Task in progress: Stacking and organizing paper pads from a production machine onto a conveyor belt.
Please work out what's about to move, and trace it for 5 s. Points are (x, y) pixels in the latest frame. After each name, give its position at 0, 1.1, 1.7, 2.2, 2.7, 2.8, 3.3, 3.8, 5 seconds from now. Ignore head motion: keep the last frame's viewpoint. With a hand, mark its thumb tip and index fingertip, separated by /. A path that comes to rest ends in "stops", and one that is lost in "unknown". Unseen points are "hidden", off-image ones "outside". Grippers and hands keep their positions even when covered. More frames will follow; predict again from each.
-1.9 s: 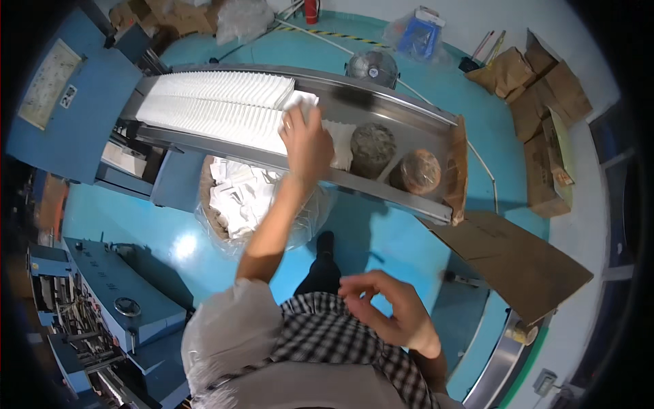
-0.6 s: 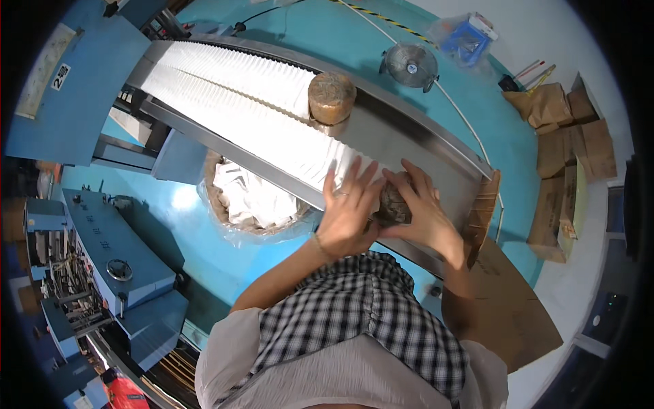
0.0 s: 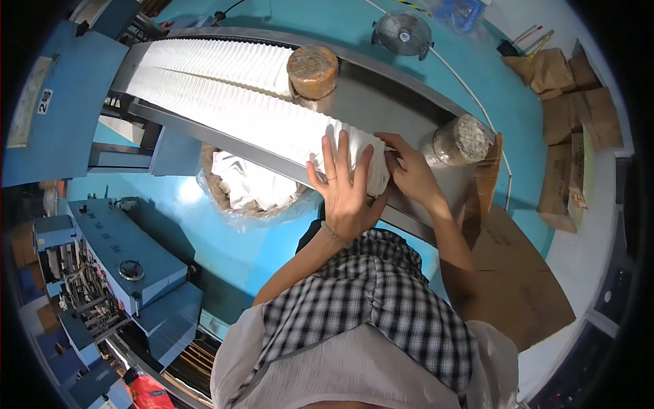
long stack of white paper pads: (296, 136) (274, 138) (279, 130) (315, 154) (323, 160) (322, 160) (520, 392) (443, 406) (454, 383)
left hand: (381, 194)/(368, 149) (204, 99)/(175, 112) (218, 94)/(201, 90) (249, 104)/(227, 96) (259, 162)/(255, 111) (248, 153)/(247, 104) (517, 288)/(597, 289) (449, 387)/(471, 385) (441, 381)/(448, 381)
right hand: (391, 157)/(383, 136) (373, 193)/(392, 159) (353, 175)/(382, 133) (401, 193)/(421, 169) (367, 215)/(402, 178) (364, 213)/(401, 177) (483, 381)/(511, 396) outside outside

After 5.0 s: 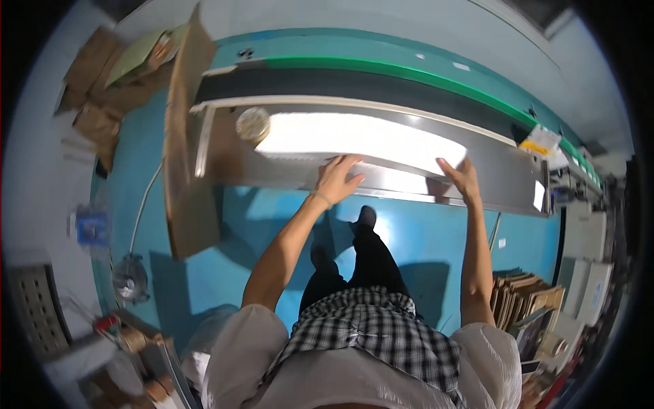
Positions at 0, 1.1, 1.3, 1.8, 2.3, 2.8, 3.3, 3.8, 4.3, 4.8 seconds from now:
long stack of white paper pads: (363, 138) (379, 135) (374, 132) (370, 130) (367, 131) (365, 130) (363, 130) (359, 129) (355, 130) (349, 127)
white paper pad: hidden (489, 76) (483, 76) (476, 76) (513, 65) stops
white paper pad: hidden hidden hidden hidden (472, 75) (509, 63) stops
white paper pad: hidden hidden hidden hidden hidden (467, 74) (504, 57) stops
white paper pad: hidden hidden hidden hidden hidden hidden (462, 74) (496, 55) stops
white paper pad: hidden hidden hidden hidden hidden hidden hidden (453, 78) (481, 60) (481, 60)
white paper pad: hidden hidden hidden hidden hidden hidden hidden hidden (443, 77) (515, 67)
left hand: (360, 175)/(359, 159) (440, 142)/(439, 114) (436, 145)/(434, 117) (432, 138)/(429, 116) (428, 142)/(427, 115) (425, 140)/(422, 114) (419, 142)/(416, 115) (416, 141)/(412, 114) (412, 138)/(408, 109) (407, 133)/(404, 105)
right hand: (439, 160)/(452, 157) (441, 129)/(436, 136) (446, 133)/(440, 141) (444, 131)/(439, 136) (441, 131)/(435, 138) (434, 134)/(429, 140) (426, 134)/(422, 140) (423, 131)/(416, 140) (411, 125)/(407, 132) (403, 119)/(399, 129)

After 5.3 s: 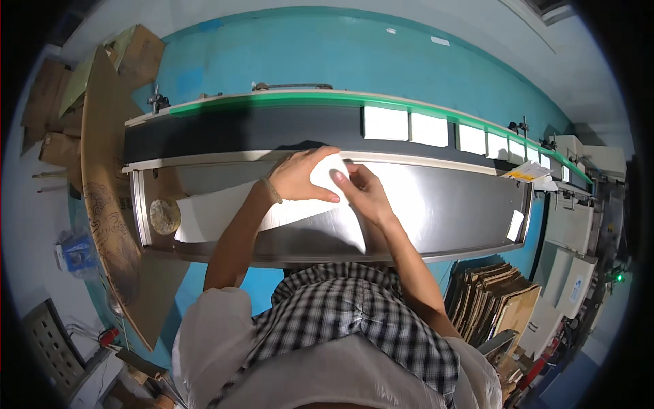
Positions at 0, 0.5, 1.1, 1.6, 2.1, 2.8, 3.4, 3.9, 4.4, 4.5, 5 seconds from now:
long stack of white paper pads: (261, 204) (254, 205) (255, 209) (259, 207) (250, 207) (260, 206) (264, 208) (250, 211) (244, 208) (241, 208) (234, 207)
white paper pad: (340, 172) (488, 141) (488, 141) (488, 141) (488, 141) (488, 141) hidden hidden hidden hidden hidden
white paper pad: hidden (330, 178) (420, 130) (445, 136) (519, 151) (519, 151) (519, 151) hidden hidden hidden hidden
white paper pad: hidden hidden (425, 126) (425, 126) (425, 126) (489, 144) (502, 153) (502, 153) (502, 153) (502, 153) hidden
white paper pad: hidden hidden hidden hidden (309, 169) (455, 145) stops
white paper pad: hidden hidden hidden hidden hidden hidden hidden (314, 183) (427, 138) stops
white paper pad: hidden hidden hidden hidden hidden hidden hidden hidden hidden (283, 179) (368, 132)
left hand: (337, 199)/(335, 155) (329, 200)/(328, 158) (324, 207)/(320, 165) (322, 208)/(320, 166) (316, 209)/(319, 158) (312, 209)/(311, 165) (312, 208)/(312, 161) (308, 208)/(307, 161) (304, 200)/(301, 153) (301, 202)/(299, 153) (293, 204)/(292, 157)
right hand: (341, 168)/(345, 170) (341, 165)/(341, 170) (401, 139)/(414, 141) (449, 142)/(461, 145) (323, 176)/(326, 177) (460, 148)/(471, 143) (353, 180)/(364, 165) (320, 175)/(320, 178) (325, 157)/(327, 168) (311, 174)/(313, 176) (302, 176)/(306, 180)

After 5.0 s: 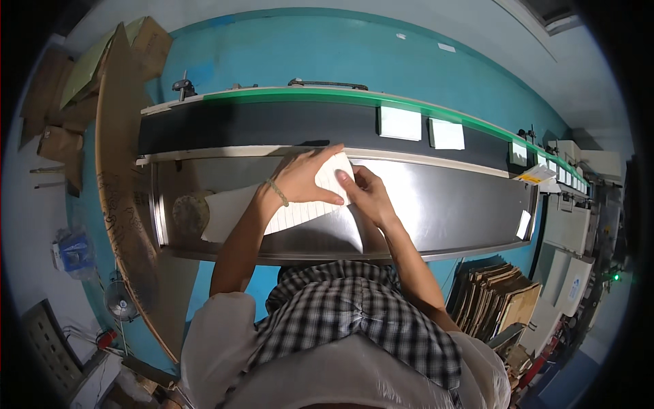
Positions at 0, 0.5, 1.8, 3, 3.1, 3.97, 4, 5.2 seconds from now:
long stack of white paper pads: (276, 202) (273, 203) (271, 206) (239, 200) (239, 201) (192, 196) (191, 197) (168, 192)
white paper pad: (344, 172) (416, 130) (416, 130) (416, 130) (416, 130) (416, 130) (416, 130) hidden
white paper pad: hidden hidden (341, 178) (403, 123) stops
white paper pad: hidden hidden hidden (295, 173) (298, 164) (303, 114) stops
white paper pad: hidden hidden hidden hidden hidden (211, 174) (209, 173) (208, 119)
left hand: (341, 200)/(338, 152) (336, 201)/(332, 157) (327, 204)/(327, 158) (291, 200)/(288, 157) (287, 197)/(283, 160) (239, 193)/(236, 163) (238, 193)/(234, 162) (202, 192)/(199, 163)
right hand: (346, 172)/(346, 177) (334, 177)/(338, 179) (337, 177)/(335, 178) (306, 176)/(306, 178) (308, 163)/(308, 165) (240, 176)/(251, 179) (242, 175)/(251, 179) (205, 176)/(216, 179)

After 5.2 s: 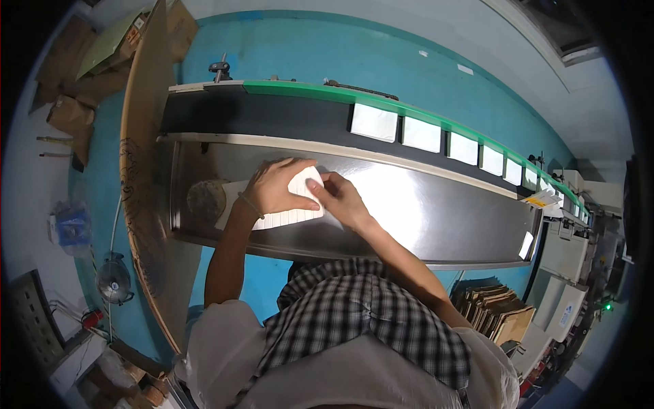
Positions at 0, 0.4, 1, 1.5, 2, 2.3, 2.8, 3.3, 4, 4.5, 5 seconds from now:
yellowish wrapped cylindrical weight: (206, 200) (206, 200) (206, 200) (206, 200) (206, 200) (206, 200) (206, 200) (206, 200) (206, 200) (206, 200) (195, 177)
long stack of white paper pads: (273, 201) (253, 197) (244, 191) (229, 184) (229, 184) (229, 184) (229, 184) (229, 184) (229, 184) (229, 184) (247, 177)
white paper pad: (317, 185) (287, 119) (292, 130) (248, 144) (247, 154) (236, 144) (234, 143) (233, 138) (234, 126) (265, 94) (265, 94)
left hand: (316, 205)/(312, 166) (290, 198)/(281, 167) (274, 187)/(265, 160) (273, 165)/(274, 155) (267, 165)/(276, 154) (269, 163)/(275, 154) (272, 159)/(274, 153) (268, 171)/(274, 146) (269, 168)/(268, 142) (243, 157)/(235, 142) (204, 175)/(178, 175)
right hand: (317, 183)/(319, 186) (314, 146)/(311, 156) (344, 143)/(340, 125) (314, 168)/(328, 145) (293, 186)/(300, 171) (298, 178)/(297, 163) (302, 181)/(293, 167) (288, 165)/(300, 133) (294, 151)/(305, 127) (284, 156)/(290, 149) (261, 168)/(282, 151)

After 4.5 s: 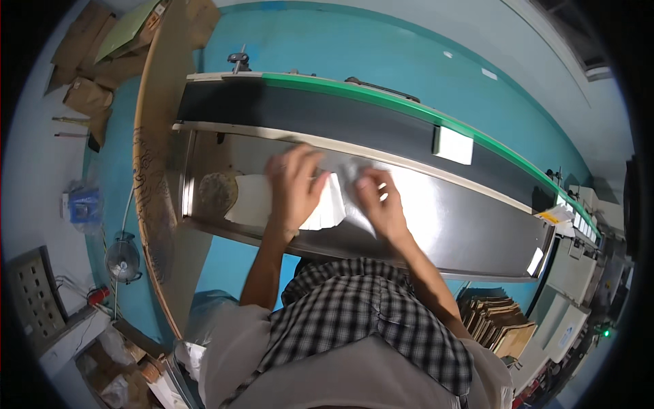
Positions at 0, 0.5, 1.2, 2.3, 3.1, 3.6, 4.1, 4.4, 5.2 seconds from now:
yellowish wrapped cylindrical weight: (218, 192) (247, 194) (302, 181) stops
long stack of white paper pads: (286, 201) (313, 198) (363, 193) (362, 193) (358, 191) (356, 189) (350, 189) (351, 188) (343, 188)
white paper pad: hidden hidden (496, 176) (481, 177) (552, 178) stops
white paper pad: hidden hidden hidden hidden hidden (476, 145) (502, 155) stops
white paper pad: hidden hidden hidden hidden hidden hidden (428, 150) (459, 144) (459, 144)
white paper pad: hidden hidden hidden hidden hidden hidden hidden (387, 178) (465, 148)
left hand: (317, 179)/(310, 160) (265, 197)/(226, 191) (406, 206)/(422, 161) (406, 203)/(407, 168) (397, 203)/(401, 163) (390, 202)/(396, 163) (379, 202)/(387, 164) (373, 201)/(388, 154) (360, 195)/(368, 161)
right hand: (368, 183)/(372, 174) (340, 195)/(360, 174) (415, 181)/(410, 181) (420, 183)/(417, 182) (431, 165)/(423, 172) (431, 160)/(422, 168) (417, 165)/(410, 167) (385, 183)/(381, 182) (389, 180)/(388, 178)

